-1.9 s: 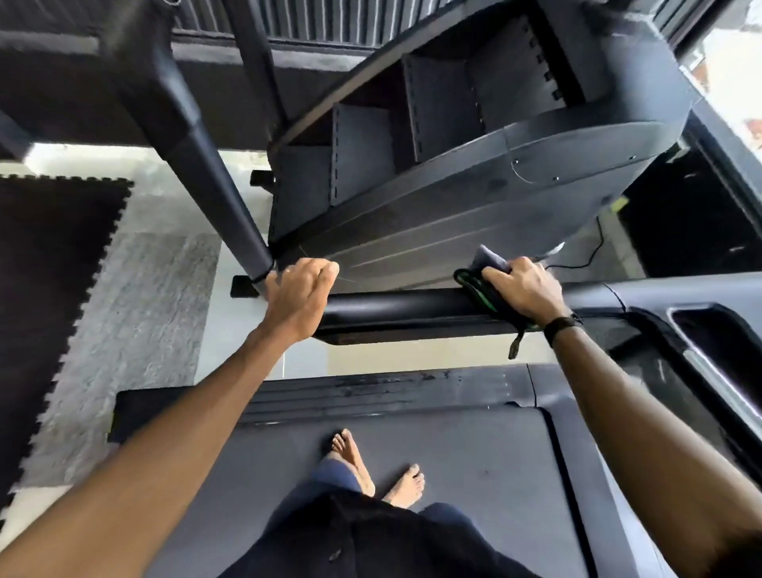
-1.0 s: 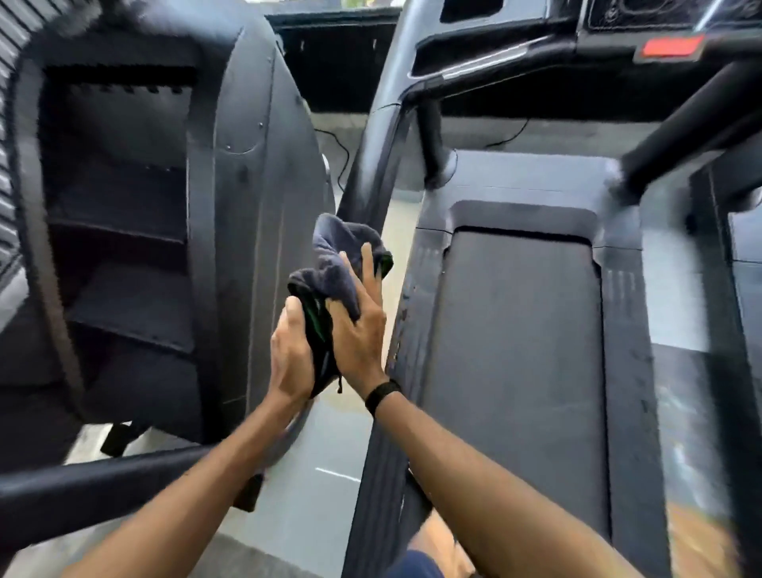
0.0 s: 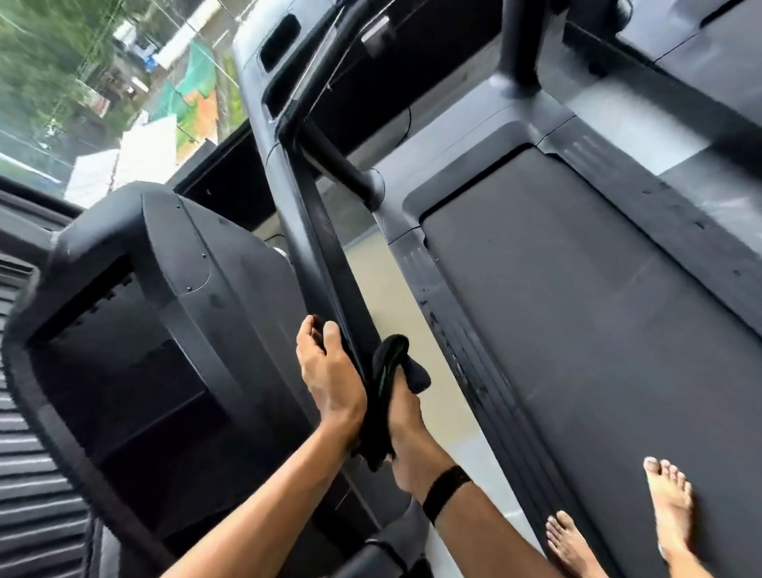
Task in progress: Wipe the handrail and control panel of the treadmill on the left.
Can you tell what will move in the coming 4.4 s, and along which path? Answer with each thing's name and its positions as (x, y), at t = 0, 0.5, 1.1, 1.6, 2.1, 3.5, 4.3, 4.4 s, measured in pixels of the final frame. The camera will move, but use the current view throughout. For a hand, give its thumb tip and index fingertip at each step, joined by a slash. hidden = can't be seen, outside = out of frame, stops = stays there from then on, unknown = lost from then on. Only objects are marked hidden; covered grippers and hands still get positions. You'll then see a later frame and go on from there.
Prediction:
dark gray cleaning cloth with green trim: (388, 375) (347, 315) (377, 325) (339, 255) (360, 294) (317, 197) (309, 160) (307, 160)
left hand: (324, 323)/(313, 314) (322, 322)/(317, 320) (312, 240)/(303, 231) (299, 239)/(300, 232) (289, 226)/(304, 227) (295, 199)/(285, 181) (287, 157)/(272, 150) (288, 157)/(273, 150)
right hand: (384, 357)/(372, 382) (316, 296)/(329, 310) (359, 316)/(361, 336) (335, 234)/(335, 251) (345, 281)/(345, 302) (313, 181)/(312, 198) (300, 139)/(296, 148) (304, 146)/(299, 156)

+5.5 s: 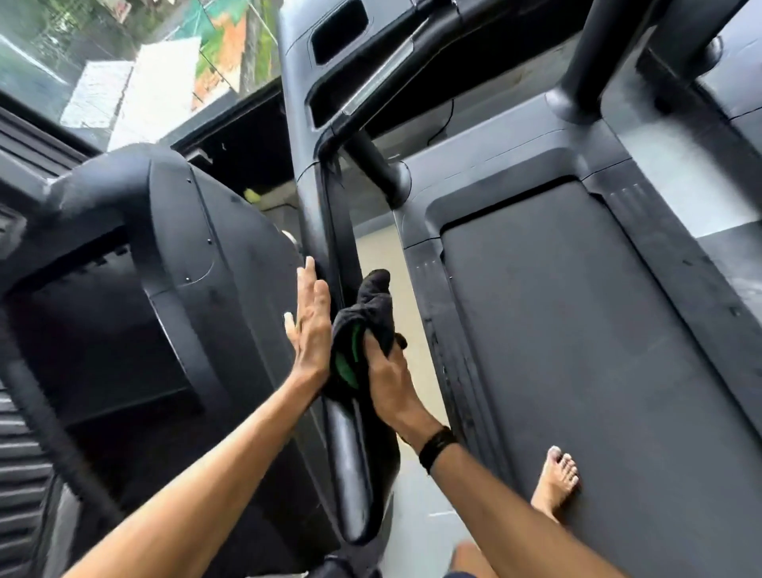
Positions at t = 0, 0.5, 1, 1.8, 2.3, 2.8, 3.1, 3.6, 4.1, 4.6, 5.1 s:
dark gray cleaning cloth with green trim: (362, 331) (389, 494) (334, 483) (293, 207) (305, 253) (296, 119) (316, 20) outside outside outside outside
left hand: (320, 280)/(310, 253) (334, 409)/(322, 369) (284, 544)/(313, 507) (251, 288)/(267, 281) (221, 237)/(261, 253) (220, 124)/(244, 138) (257, 7)/(275, 25) outside outside outside outside
right hand: (353, 324)/(356, 318) (399, 471)/(372, 485) (334, 560)/(315, 483) (288, 210)/(295, 205) (295, 271)/(300, 269) (299, 120)/(297, 115) (339, 10)/outside outside outside outside outside

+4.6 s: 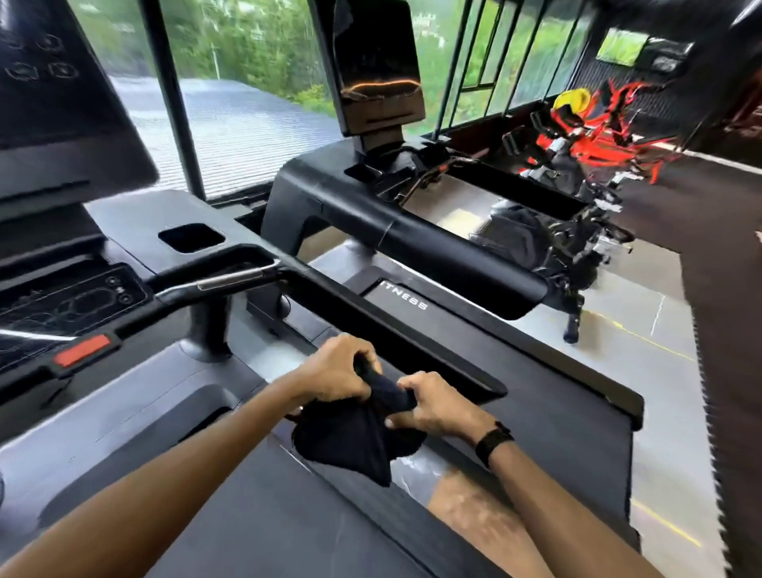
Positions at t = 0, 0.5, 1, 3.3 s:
dark gray cleaning cloth with green trim: (355, 423) (436, 421) (450, 379) (435, 391)
left hand: (360, 396)/(375, 380) (414, 407)/(426, 383) (394, 358)/(396, 348) (445, 373)/(417, 364)
right hand: (385, 427)/(406, 412) (463, 405)/(472, 405) (454, 370)/(463, 359) (411, 337)/(394, 314)

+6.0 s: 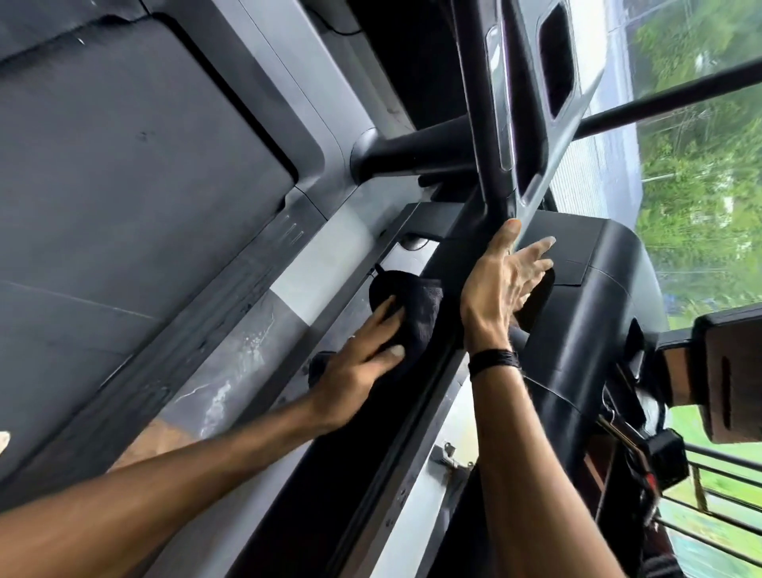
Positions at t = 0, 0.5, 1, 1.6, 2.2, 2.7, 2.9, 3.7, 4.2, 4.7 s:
dark gray cleaning cloth with green trim: (399, 322) (419, 296) (440, 270) (364, 449) outside (462, 334) (502, 260) (453, 375) outside outside

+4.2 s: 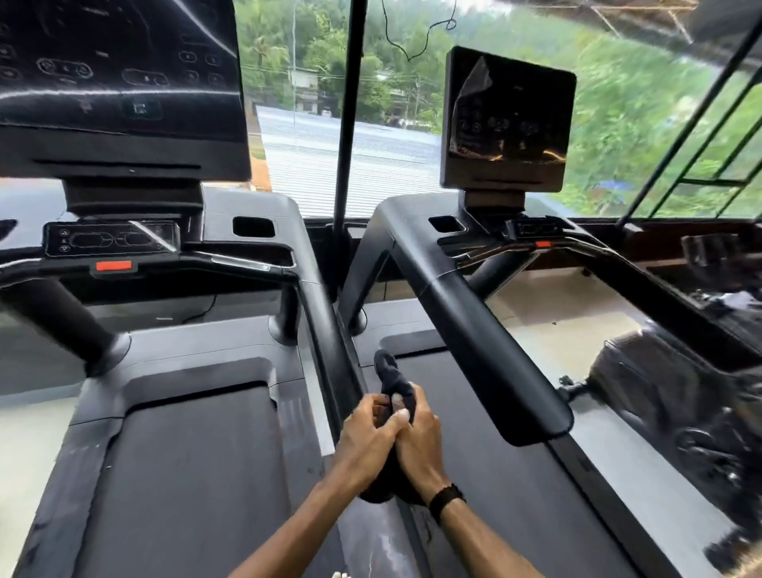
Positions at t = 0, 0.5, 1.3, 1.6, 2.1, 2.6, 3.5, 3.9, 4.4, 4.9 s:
dark gray cleaning cloth with green trim: (395, 405) (499, 432) (640, 409) (589, 411) (512, 394) (517, 355) (443, 313) (460, 316) (604, 336) (730, 368)
left hand: (407, 412)/(396, 403) (498, 452)/(502, 416) (570, 387)/(534, 375) (537, 348)/(501, 346) (524, 350)/(495, 342) (552, 343)/(518, 332) (478, 284)/(459, 276) (482, 278)/(458, 274) (620, 320)/(602, 327) (734, 353)/(738, 353)
right hand: (395, 397)/(392, 388) (518, 400)/(512, 396) (669, 386)/(635, 385) (594, 387)/(575, 381) (521, 363)/(488, 371) (523, 338)/(499, 338) (446, 282)/(433, 284) (460, 299)/(448, 301) (601, 316)/(586, 321) (747, 333)/(731, 332)

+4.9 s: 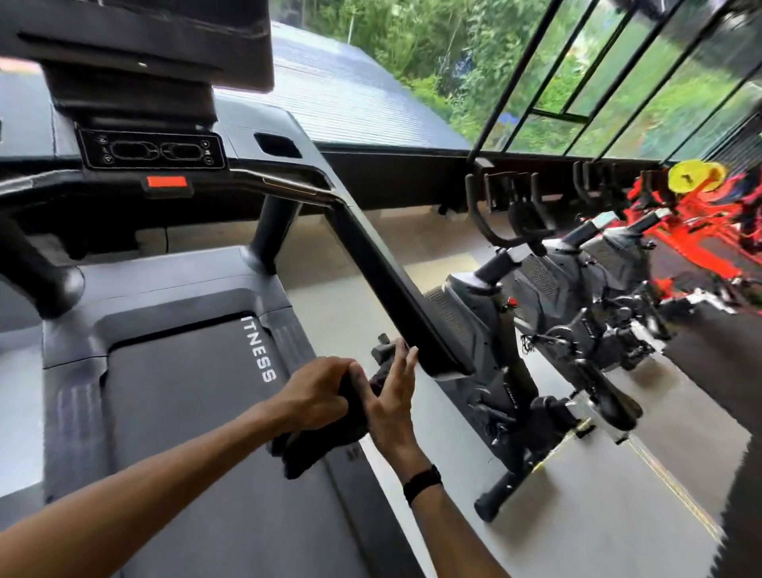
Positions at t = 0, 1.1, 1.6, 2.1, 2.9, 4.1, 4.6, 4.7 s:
dark gray cleaning cloth with green trim: (327, 429) (424, 354) (436, 347) (416, 326) (374, 269) hidden hidden (389, 285)
left hand: (341, 398)/(360, 392) (400, 353)/(396, 361) (431, 307)/(422, 313) (421, 314)/(396, 306) (384, 265)/(361, 252) unknown
right hand: (356, 365)/(382, 342) (438, 320)/(439, 321) (417, 302)/(411, 290) (376, 255)/(375, 233) (387, 238)/(389, 230) unknown

